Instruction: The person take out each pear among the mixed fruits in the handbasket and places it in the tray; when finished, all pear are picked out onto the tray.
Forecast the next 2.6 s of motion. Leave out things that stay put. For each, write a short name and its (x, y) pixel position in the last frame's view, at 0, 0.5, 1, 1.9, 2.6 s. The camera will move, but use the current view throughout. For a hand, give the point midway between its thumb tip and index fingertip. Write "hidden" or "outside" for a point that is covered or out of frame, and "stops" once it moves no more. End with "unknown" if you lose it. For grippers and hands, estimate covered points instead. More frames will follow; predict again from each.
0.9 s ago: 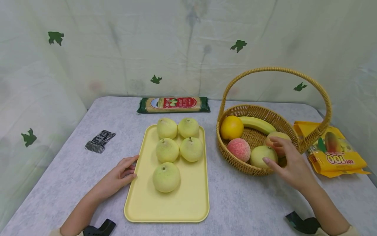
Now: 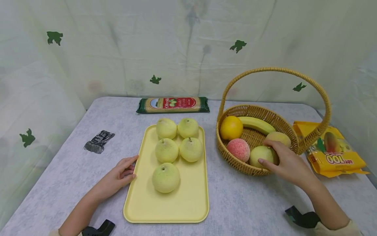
round yellow-green pear: (263, 158) (262, 158) (262, 157) (227, 159) hidden
right hand: (255, 151) (253, 152) (254, 151) (224, 158) unknown

